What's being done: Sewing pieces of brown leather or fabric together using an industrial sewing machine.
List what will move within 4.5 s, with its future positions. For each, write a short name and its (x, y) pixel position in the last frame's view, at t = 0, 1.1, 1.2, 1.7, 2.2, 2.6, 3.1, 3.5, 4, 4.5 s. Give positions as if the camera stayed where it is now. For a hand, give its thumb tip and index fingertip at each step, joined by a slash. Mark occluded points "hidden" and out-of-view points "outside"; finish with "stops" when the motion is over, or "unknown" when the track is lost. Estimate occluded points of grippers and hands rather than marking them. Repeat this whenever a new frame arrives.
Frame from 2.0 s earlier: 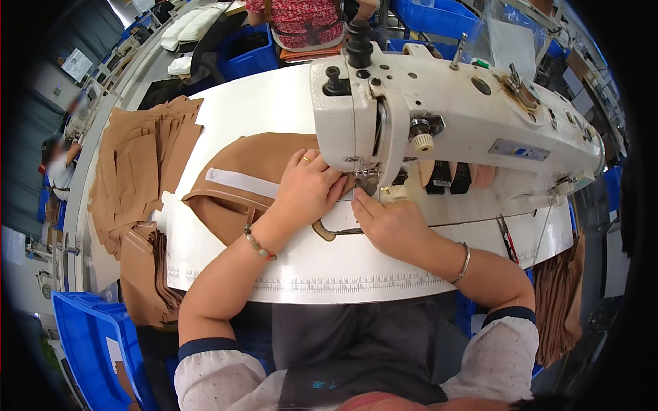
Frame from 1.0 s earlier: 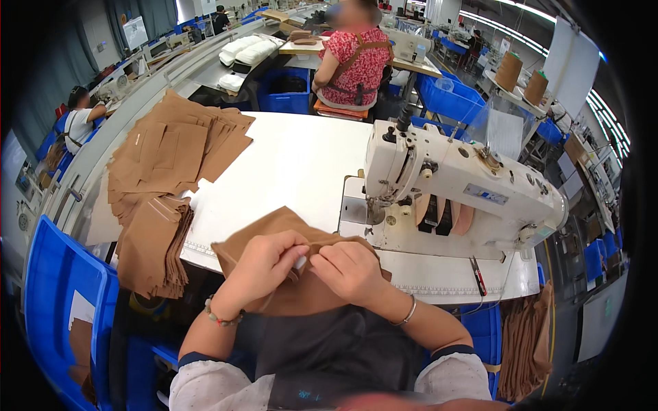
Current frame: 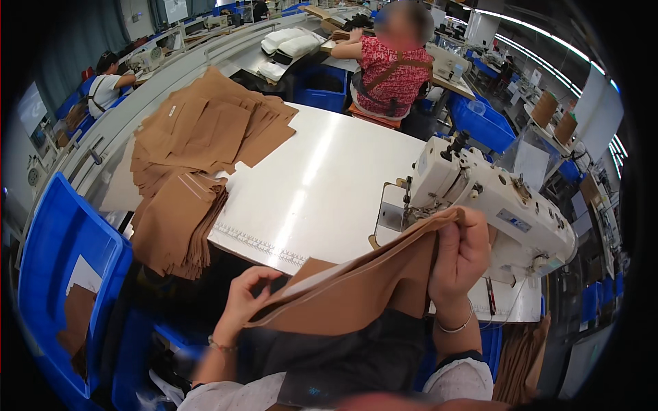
brown fabric pouch with white label: (360, 283) (388, 267) (383, 254) (380, 272) (419, 303) (586, 324) (534, 361) (523, 357) stops
left hand: (273, 285)/(277, 272) (332, 246)/(329, 223) (313, 228)/(312, 206) (318, 223)/(310, 211) (309, 215)/(301, 204) (309, 213)/(301, 212) (312, 216)/(306, 214) (321, 231)/(316, 224) (209, 165)/(202, 162) (174, 144)/(172, 143)
right hand: (442, 217)/(440, 210) (483, 238)/(469, 242) (494, 242)/(478, 242) (452, 271)/(464, 260) (393, 329)/(390, 307) (563, 367)/(574, 346) (506, 378)/(525, 374) (509, 389)/(520, 392) (527, 335)/(540, 324) (424, 311)/(434, 291)

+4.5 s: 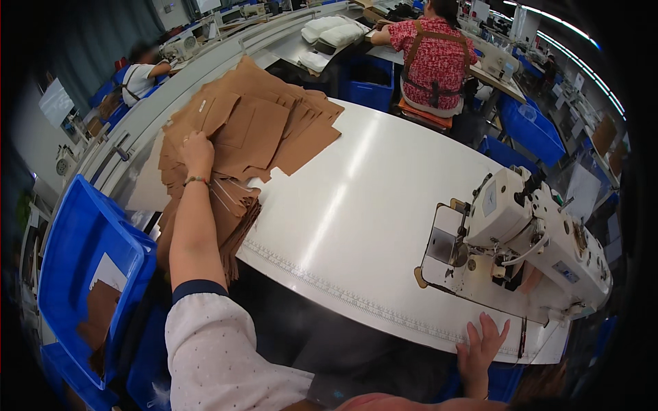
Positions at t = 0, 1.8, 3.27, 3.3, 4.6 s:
brown fabric panel with white stripe: (224, 214) (334, 266) (341, 279) (342, 280) (342, 288)
brown fabric panel with pocket: (228, 128) (347, 196) (330, 206) (332, 206) (351, 215)
left hand: (206, 141)/(203, 140) (391, 260)/(391, 240) (394, 259)/(376, 237) (394, 259)/(376, 237) (437, 266)/(437, 262)
right hand: (455, 347)/(469, 326) (374, 321)/(386, 290) (402, 334)/(406, 309) (402, 339)/(403, 312) (437, 277)/(432, 284)

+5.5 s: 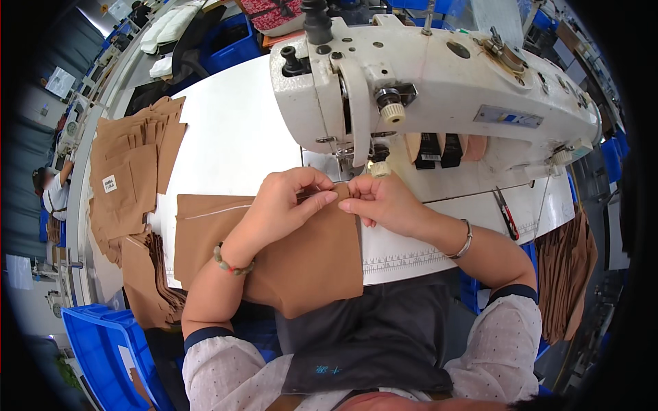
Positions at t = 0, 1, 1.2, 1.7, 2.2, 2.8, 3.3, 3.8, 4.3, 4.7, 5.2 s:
brown fabric panel with pocket: (211, 201) (211, 201) (212, 200) (206, 201) (209, 201) (207, 201) (204, 203) (196, 223) (206, 217) (213, 215) (212, 216)
left hand: (330, 193)/(326, 188) (329, 215)/(325, 215) (330, 217)/(327, 216) (317, 225)/(313, 225) (328, 216)/(323, 219) (323, 200)/(316, 201) (317, 188)/(311, 191) (329, 208)/(319, 210) (331, 207)/(324, 208) stops
right hand: (339, 203)/(344, 212) (344, 214)/(335, 210) (348, 218)/(341, 215) (349, 226)/(342, 220) (343, 216)/(340, 210) (340, 230)/(350, 228) (329, 254)/(340, 248) (337, 269)/(356, 248) (343, 214)/(341, 196) (345, 216)/(347, 209) (343, 212)/(346, 212)

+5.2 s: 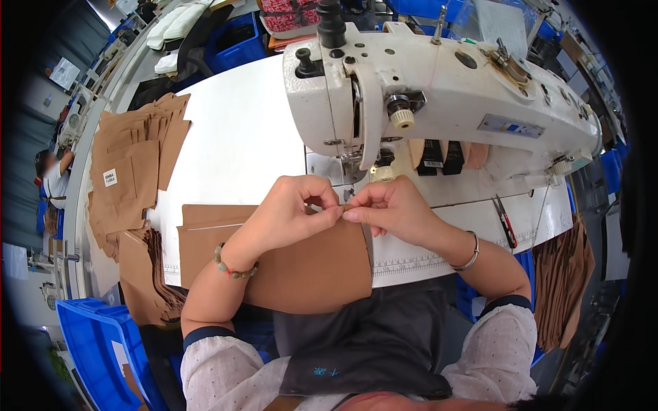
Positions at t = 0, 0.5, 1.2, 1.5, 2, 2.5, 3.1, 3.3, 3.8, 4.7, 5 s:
brown fabric panel with white stripe: (288, 262) (288, 262) (274, 251) (237, 230) (269, 236) (259, 230) (265, 231) (264, 231) (269, 232) (261, 227) (259, 227)
left hand: (333, 212)/(328, 215) (339, 208)/(339, 210) (285, 173)/(284, 178) (284, 145)/(286, 145) (331, 175)/(329, 174) (332, 178)/(330, 177) (336, 166)/(329, 170) (336, 162)/(330, 165) (337, 160)/(335, 155) (331, 202)/(332, 187) (336, 217)/(342, 201)
right hand: (345, 215)/(348, 216) (346, 214)/(347, 217) (336, 283)/(347, 281) (264, 270)/(269, 266) (367, 225)/(372, 221) (359, 209)/(359, 203) (362, 200)/(359, 194) (364, 195)/(356, 187) (365, 194)/(360, 189) (360, 245)/(353, 233) (360, 246)/(354, 234)

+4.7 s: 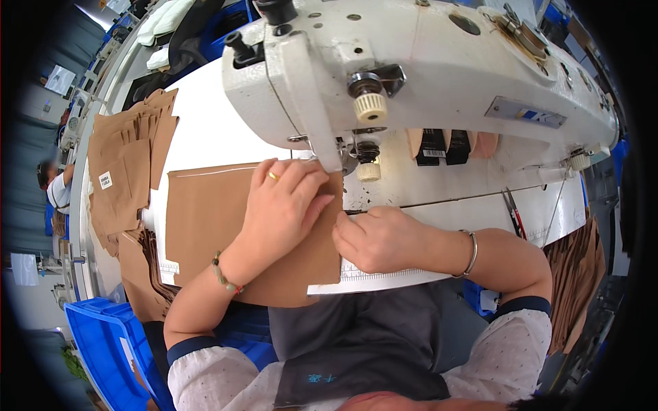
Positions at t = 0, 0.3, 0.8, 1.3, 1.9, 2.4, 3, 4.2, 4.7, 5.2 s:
brown fabric panel with white stripe: (247, 226) (245, 225) (243, 220) (243, 207) (245, 212) stops
black barcode label: hidden hidden hidden (431, 144) (423, 134) (340, 222) (359, 236) (342, 188) (340, 190) (331, 218)
black care label: hidden hidden hidden (465, 141) (465, 141) (460, 140) (389, 212) (348, 189) (344, 192) (337, 221)
left hand: (321, 197)/(321, 180) (327, 212)/(333, 195) (329, 195)/(335, 176) (323, 181)/(328, 165) (326, 217)/(328, 195) (343, 211)/(354, 210) (362, 221)/(373, 220) (324, 193)/(323, 184) (325, 195)/(322, 187) (339, 220)/(333, 218)
right hand: (354, 242)/(346, 230) (354, 243)/(348, 231) (354, 221)/(350, 211) (356, 207)/(361, 204) (437, 161)/(435, 155) (450, 172)/(451, 162) (399, 248)/(405, 247) (365, 196)/(367, 185) (363, 194)/(373, 190) (351, 231)/(355, 221)

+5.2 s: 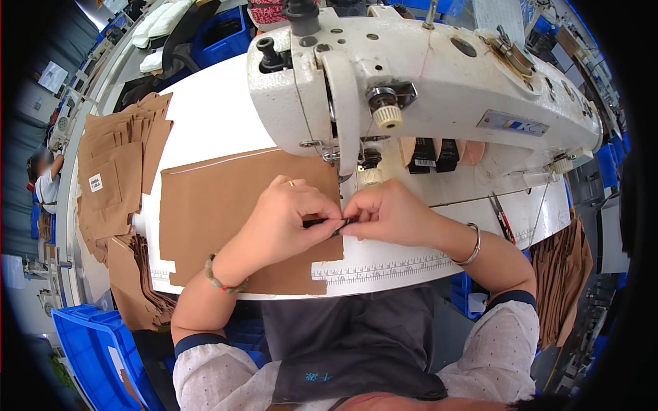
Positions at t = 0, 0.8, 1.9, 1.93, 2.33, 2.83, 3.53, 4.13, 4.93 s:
brown fabric panel with white stripe: (242, 218) (245, 220) (215, 194) (215, 194) (216, 195) (213, 195) (194, 194) (238, 206) (242, 207)
brown fabric panel with pocket: hidden (328, 251) (281, 252) (281, 252) (282, 250) (278, 253) (278, 253) (278, 253) (297, 276)
black barcode label: (327, 223) (349, 315) (320, 199) (320, 199) (321, 201) (316, 201) (309, 197) hidden hidden
black care label: (337, 224) hidden (325, 198) (325, 199) (326, 200) (318, 201) (312, 197) hidden hidden
left hand: (335, 225)/(329, 223) (361, 327)/(355, 326) (322, 188)/(316, 186) (322, 188)/(316, 186) (321, 188)/(317, 186) (322, 187)/(318, 184) (283, 186)/(282, 165) (303, 232)/(322, 203) (299, 233)/(327, 202)
right hand: (346, 236)/(349, 226) (330, 240)/(330, 229) (347, 257)/(358, 246) (347, 257)/(358, 246) (351, 251)/(359, 244) (354, 215)/(340, 201) (352, 215)/(343, 205) (355, 217)/(345, 208) (355, 218)/(338, 204)

